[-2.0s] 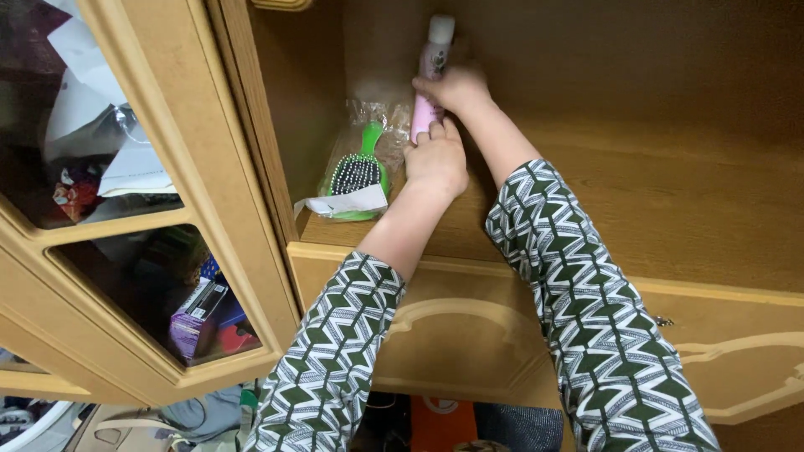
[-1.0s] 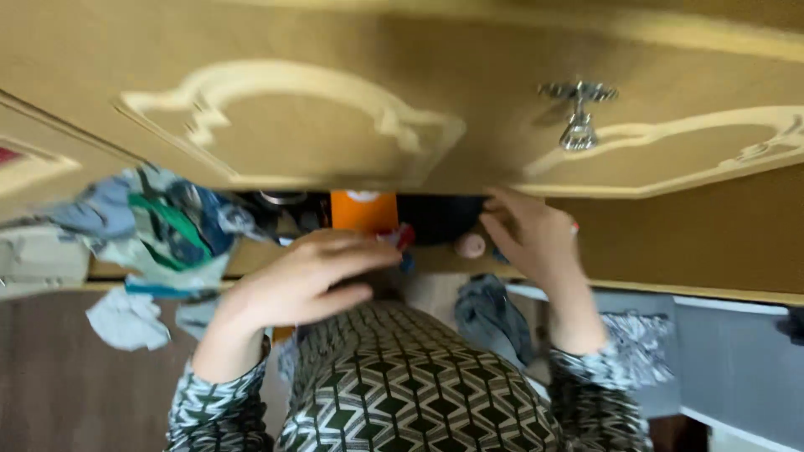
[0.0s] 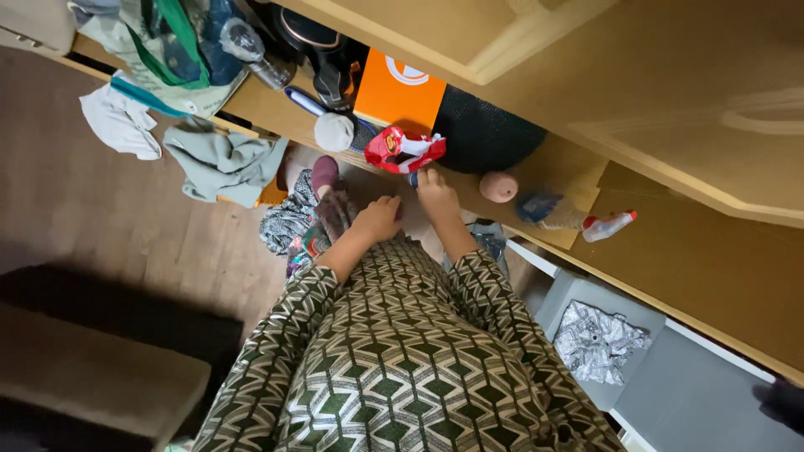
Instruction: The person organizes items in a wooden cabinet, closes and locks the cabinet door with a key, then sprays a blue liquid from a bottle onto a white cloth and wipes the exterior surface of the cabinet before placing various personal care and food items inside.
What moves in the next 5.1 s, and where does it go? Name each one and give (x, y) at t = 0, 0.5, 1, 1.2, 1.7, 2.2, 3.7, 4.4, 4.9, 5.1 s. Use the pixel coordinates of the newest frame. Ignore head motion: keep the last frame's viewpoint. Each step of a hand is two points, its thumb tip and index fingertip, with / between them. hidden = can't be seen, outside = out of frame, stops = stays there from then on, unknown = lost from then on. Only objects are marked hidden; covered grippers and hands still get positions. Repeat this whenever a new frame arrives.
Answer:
blue bottle: (415, 180) (424, 199) (417, 190) (434, 171) hidden hidden hidden hidden hidden hidden
left hand: (400, 224)/(398, 196) (401, 223)/(406, 185) (423, 207)/(424, 153) (433, 198)/(439, 102) unknown
right hand: (420, 185)/(423, 170) (428, 210)/(432, 192) (432, 197)/(448, 148) (452, 203)/(523, 92) unknown

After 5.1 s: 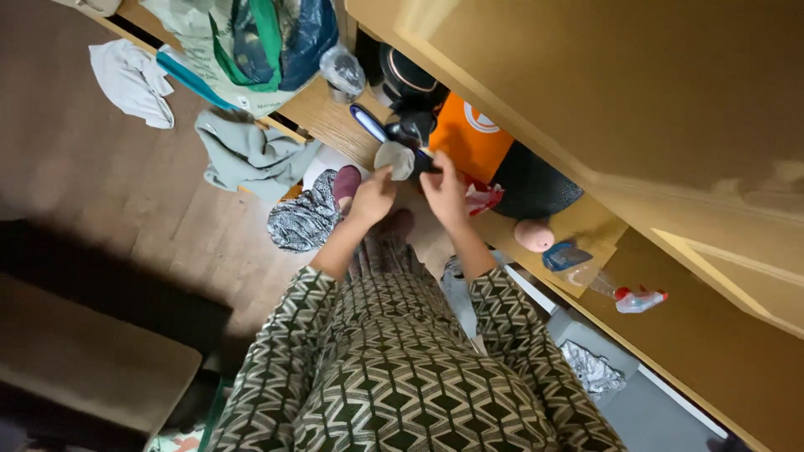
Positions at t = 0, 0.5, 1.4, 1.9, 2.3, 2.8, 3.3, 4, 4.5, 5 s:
black pump bottle with gold stripes: (412, 128) (411, 130) (408, 183) outside hidden hidden hidden hidden hidden hidden
black bottle with plastic-wrapped pump: (343, 75) (343, 75) (343, 75) (343, 75) (343, 75) (343, 75) (343, 75) (343, 75) (343, 75) (338, 98)
left hand: (393, 188)/(390, 167) (407, 164)/(400, 131) (419, 205)/(409, 157) (646, 171)/outside unknown
right hand: (422, 175)/(436, 153) (414, 137)/(423, 116) (423, 207)/(426, 169) (592, 241)/(632, 70) unknown

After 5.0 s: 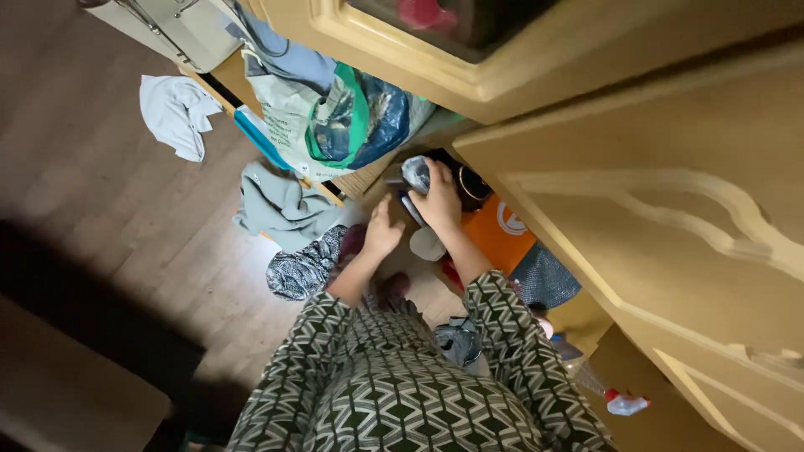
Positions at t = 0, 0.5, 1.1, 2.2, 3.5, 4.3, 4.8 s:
black bottle with plastic-wrapped pump: (418, 176) (410, 181) (372, 206) outside outside outside outside
left hand: (401, 224)/(387, 193) (400, 227)/(385, 195) (375, 222)/(355, 186) outside outside outside outside
right hand: (412, 193)/(429, 159) (412, 188)/(412, 173) (385, 220)/(382, 200) outside outside outside outside

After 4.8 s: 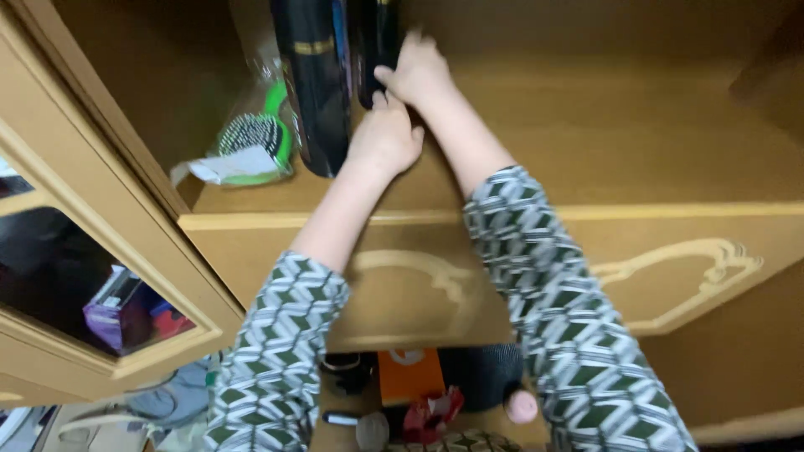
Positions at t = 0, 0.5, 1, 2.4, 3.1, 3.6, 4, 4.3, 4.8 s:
black bottle with plastic-wrapped pump: (378, 44) hidden hidden hidden hidden hidden hidden (354, 75) (354, 75)
rounded pink container: (521, 406) (521, 406) (521, 406) (540, 410) (568, 393) (522, 281) (386, 139) (369, 127) (367, 128)
left hand: (419, 131)/(386, 88) (407, 353)/(416, 330) outside/(475, 435) (527, 430)/(521, 416) (534, 427)/(526, 389) (508, 327)/(478, 284) (396, 207)/(378, 170) (405, 190)/(379, 157) (410, 190)/(381, 157)
right hand: (376, 76)/(421, 24) (556, 383)/(538, 319) outside/(599, 428) (534, 421)/(531, 403) (564, 420)/(561, 373) (536, 315)/(521, 239) (380, 148)/(382, 104) (362, 135)/(368, 86) (359, 133)/(369, 88)

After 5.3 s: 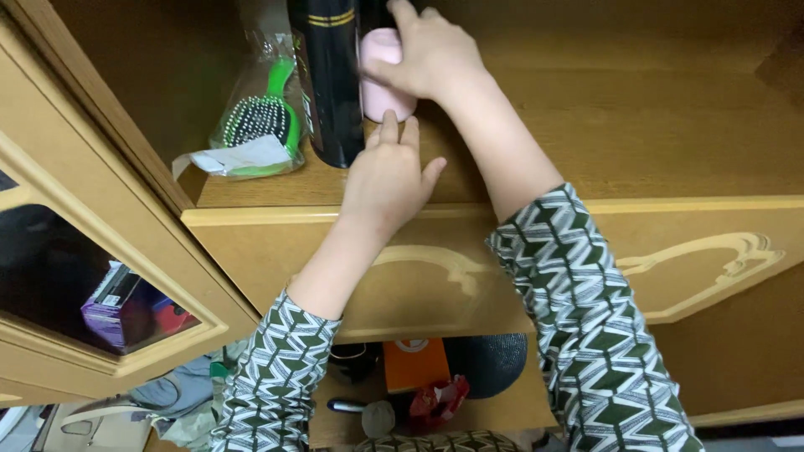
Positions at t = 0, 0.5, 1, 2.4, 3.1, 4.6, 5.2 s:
balled-up white cloth: (378, 418) (378, 418) (378, 418) (378, 418) (436, 407) (509, 435) (407, 401)
red Honey Heart snack bag: (437, 402) (437, 402) (437, 402) (437, 402) (437, 402) (549, 413) (558, 411)
left hand: (440, 163)/(407, 118) (441, 347)/(457, 336) (441, 443)/(451, 432) (456, 443)/(446, 417) (450, 413)/(423, 402) (508, 431)/(487, 437) (413, 394)/(384, 400)
right hand: (371, 71)/(396, 3) (553, 348)/(547, 310) (560, 430)/(559, 409) outside (449, 391)/(439, 375) (575, 425)/(579, 417) (576, 413)/(579, 391)

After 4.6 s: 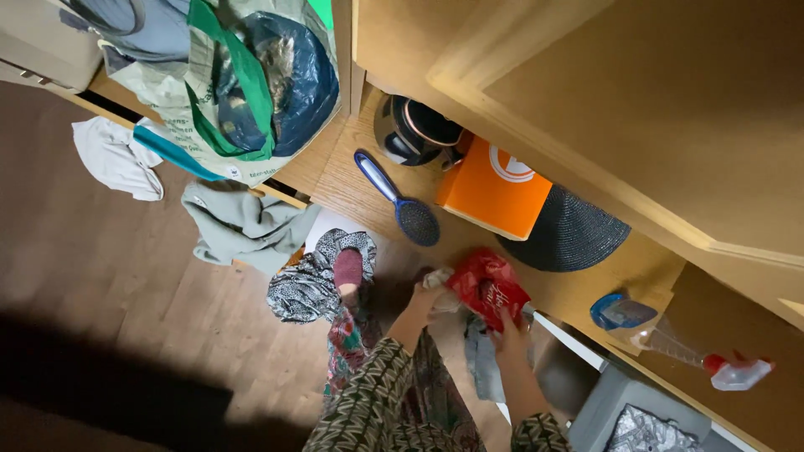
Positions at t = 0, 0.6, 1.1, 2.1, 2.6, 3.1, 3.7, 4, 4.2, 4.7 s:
balled-up white cloth: (440, 286) (346, 193) (357, 197) stops
red Honey Heart snack bag: (487, 288) (501, 295) (500, 307) outside outside outside outside hidden hidden hidden
left hand: (439, 281)/(414, 275) (360, 194)/(325, 183) (380, 259)/(365, 226) unknown
right hand: (506, 311)/(514, 306) (521, 305)/(540, 289) (513, 317)/(531, 294) unknown

